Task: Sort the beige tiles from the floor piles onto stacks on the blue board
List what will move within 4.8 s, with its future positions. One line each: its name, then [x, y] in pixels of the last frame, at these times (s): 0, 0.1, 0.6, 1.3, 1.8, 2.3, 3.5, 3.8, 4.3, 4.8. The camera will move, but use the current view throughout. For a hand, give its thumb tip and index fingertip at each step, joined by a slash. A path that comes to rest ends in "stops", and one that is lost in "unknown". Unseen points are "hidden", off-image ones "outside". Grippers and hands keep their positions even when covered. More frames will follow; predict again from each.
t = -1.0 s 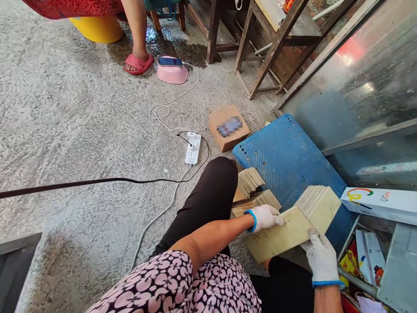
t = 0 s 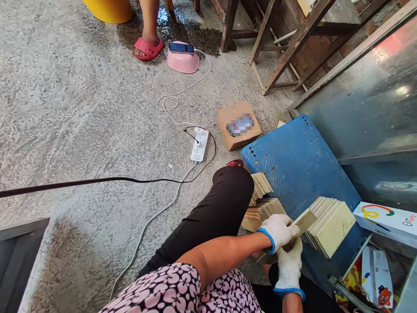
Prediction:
beige rectangular tile: [295, 231] [299, 225] [300, 206] [301, 191] [299, 190] [307, 195] stops
beige rectangular tile: hidden hidden hidden hidden hidden hidden [258, 227] [266, 245] [297, 261] [298, 231]
left hand: [298, 231]/[294, 231] [298, 228]/[296, 231] [279, 223]/[280, 223] [278, 228]/[279, 229] [276, 228]/[275, 227] [267, 214]/[266, 207] [252, 231]/[252, 224] [260, 237]/[263, 230] [311, 250]/[297, 250] [301, 213]/[295, 216]

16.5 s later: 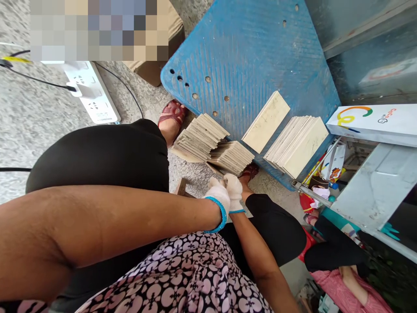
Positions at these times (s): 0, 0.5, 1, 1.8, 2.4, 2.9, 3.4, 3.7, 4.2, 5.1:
beige rectangular tile: hidden hidden [268, 177] [271, 140] [258, 122] [265, 119] [263, 121] [265, 121] [265, 122] [270, 125]
right hand: [222, 182]/[221, 178] [238, 182]/[233, 177] [294, 176]/[291, 167] unknown

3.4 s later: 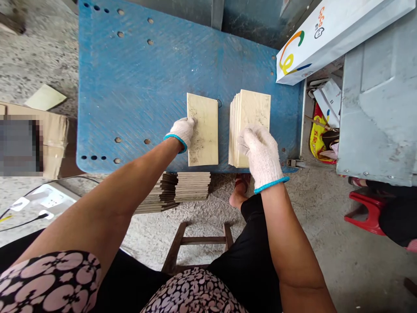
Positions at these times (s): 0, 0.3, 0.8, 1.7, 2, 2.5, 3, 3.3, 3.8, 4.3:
left hand: [197, 121]/[196, 122] [196, 120]/[195, 126] [198, 121]/[188, 128] [196, 214]/[189, 192] [198, 225]/[192, 200] [192, 222]/[191, 199] [190, 222]/[186, 200] [193, 217]/[175, 197] [191, 212]/[185, 198] [192, 212]/[181, 196]
right hand: [245, 129]/[243, 132] [244, 129]/[241, 130] [243, 131]/[241, 132] [251, 137]/[249, 144] [251, 142]/[250, 149] [249, 143]/[252, 149] [227, 160]/[225, 159] [216, 203]/[217, 201] [210, 207]/[214, 205] [208, 209]/[214, 207]

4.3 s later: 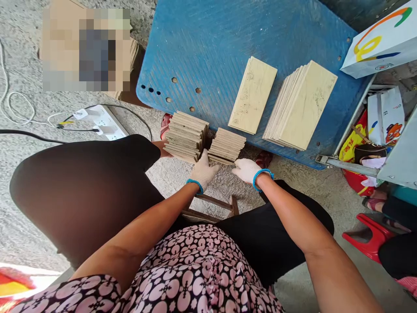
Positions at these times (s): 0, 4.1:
beige rectangular tile: [222, 161] [253, 91]
left hand: [218, 167]/[209, 152] [238, 106]/[228, 86]
right hand: [232, 170]/[236, 171] [252, 105]/[263, 103]

